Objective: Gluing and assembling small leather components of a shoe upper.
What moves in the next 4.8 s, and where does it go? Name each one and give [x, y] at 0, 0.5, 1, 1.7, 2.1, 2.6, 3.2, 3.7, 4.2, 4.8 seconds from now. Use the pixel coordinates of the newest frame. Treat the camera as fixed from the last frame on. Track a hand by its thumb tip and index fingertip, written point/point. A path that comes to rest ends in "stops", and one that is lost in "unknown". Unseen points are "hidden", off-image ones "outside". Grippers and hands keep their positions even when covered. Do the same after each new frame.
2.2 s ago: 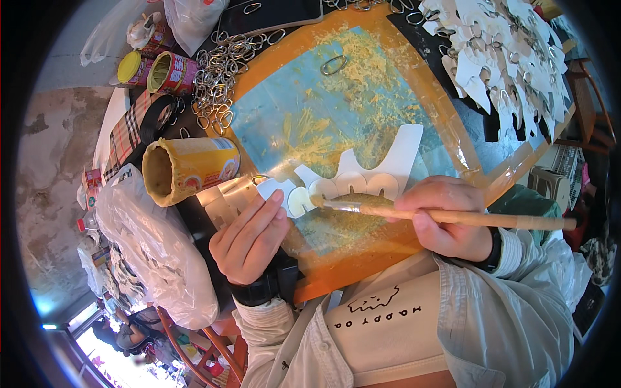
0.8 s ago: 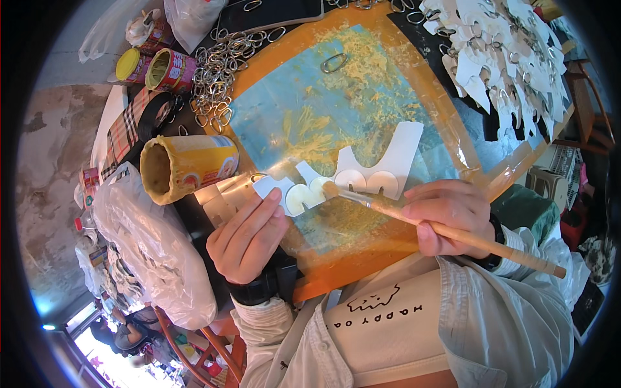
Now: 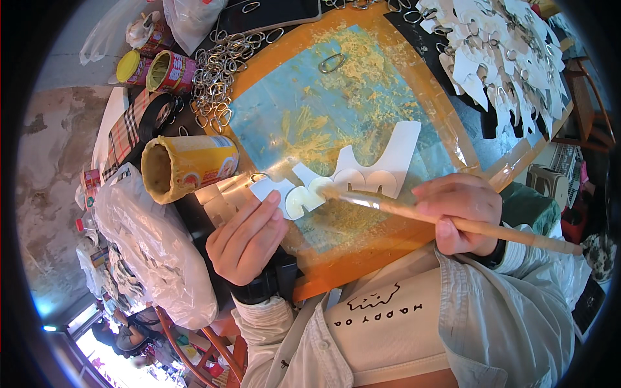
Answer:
wooden-handled glue brush: [451, 222] [454, 229] [442, 213] [443, 194] [461, 180] [446, 203] [464, 173] [430, 133] stops
white notched leather piece: [344, 176] [343, 175] [342, 177] [342, 182] [346, 211] [330, 211] [326, 211] [360, 203] [326, 213] [322, 216]
left hand: [274, 208]/[273, 214] [267, 210]/[272, 214] [272, 208]/[273, 213] [272, 211]/[269, 214] [272, 212]/[268, 216] [273, 218]/[273, 223] [259, 215]/[250, 225] [298, 254]/[286, 241] [294, 258]/[283, 244] [293, 263]/[281, 249]
right hand: [432, 220]/[424, 209] [423, 225]/[418, 213] [404, 213]/[399, 202] [410, 194]/[401, 193] [470, 160]/[452, 174] [436, 201]/[418, 194] [474, 165]/[450, 161] [465, 134]/[433, 107] [542, 316]/[514, 302] unknown

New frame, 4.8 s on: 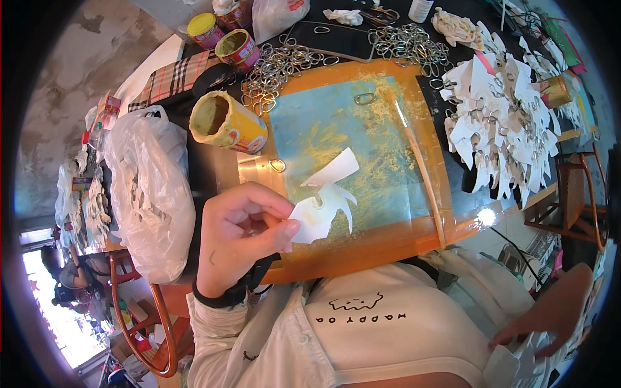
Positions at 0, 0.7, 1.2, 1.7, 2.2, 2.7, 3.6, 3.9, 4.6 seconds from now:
white notched leather piece: [327, 197] [333, 194] [370, 202] [349, 192] [343, 188] [349, 187] [346, 179] [344, 180] [343, 184]
oval metal ring: hidden hidden hidden hidden hidden [264, 110] [279, 129] [286, 138] [308, 167]
left hand: [293, 226]/[286, 213] [303, 227]/[297, 211] [326, 219]/[324, 212] [308, 197]/[303, 193] [300, 193]/[297, 191] [301, 190]/[298, 187] [297, 176]/[295, 174] [292, 177]/[292, 175] [291, 175]/[291, 172]
right hand: [535, 361]/[491, 342] [540, 352]/[527, 342] [505, 304]/[483, 298] [287, 106]/[279, 102] [266, 134]/[264, 125] [401, 387]/outside [291, 102]/[280, 98] [302, 135]/[304, 124] [317, 160]/[314, 155]

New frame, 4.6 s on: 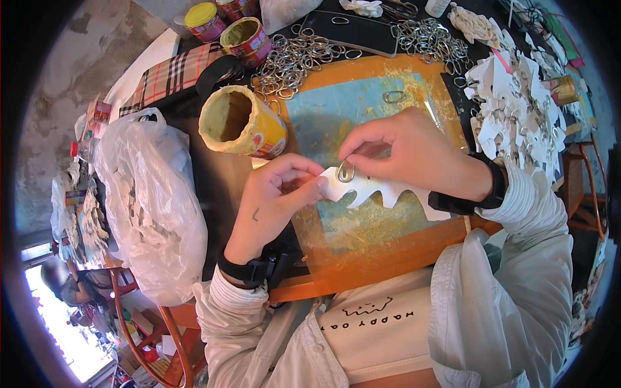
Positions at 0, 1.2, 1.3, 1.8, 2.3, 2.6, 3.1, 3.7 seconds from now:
white notched leather piece: [380, 189] [376, 188] [377, 188] [350, 191] [338, 203] [338, 225] [363, 196] [365, 177]
oval metal ring: [345, 172] [346, 173] [347, 173] [350, 175] [351, 194] [346, 208] [353, 208] [350, 197]
left hand: [323, 181]/[321, 176] [323, 189]/[311, 187] [325, 189]/[312, 187] [328, 196]/[315, 191] [338, 190]/[334, 174] [342, 196]/[341, 199] [343, 195]/[342, 201] [342, 190]/[336, 194]
right hand: [355, 164]/[350, 158] [355, 165]/[353, 158] [355, 165]/[355, 160] [364, 177]/[361, 172] [359, 196]/[363, 189] [362, 209]/[363, 204] [379, 236]/[368, 223] [382, 208]/[364, 197]

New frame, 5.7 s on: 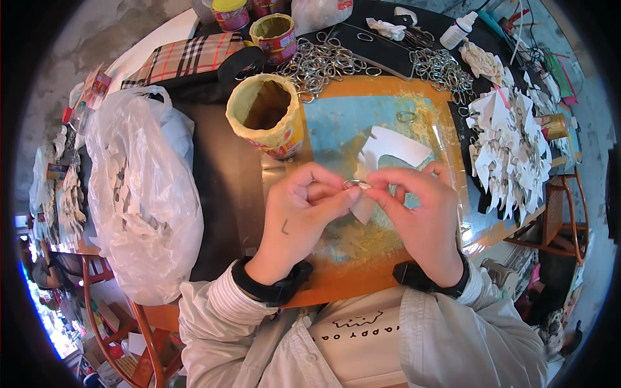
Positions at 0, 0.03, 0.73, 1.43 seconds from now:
white notched leather piece: [372, 165] [371, 164] [357, 166] [356, 174]
oval metal ring: [356, 184] [355, 184] [365, 189] [362, 197]
left hand: [352, 193]/[345, 189] [352, 194]/[344, 190] [359, 198]/[368, 186] [358, 207]/[368, 191]
right hand: [371, 194]/[378, 185] [371, 194]/[377, 187] [388, 194]/[392, 186] [378, 209]/[380, 189]

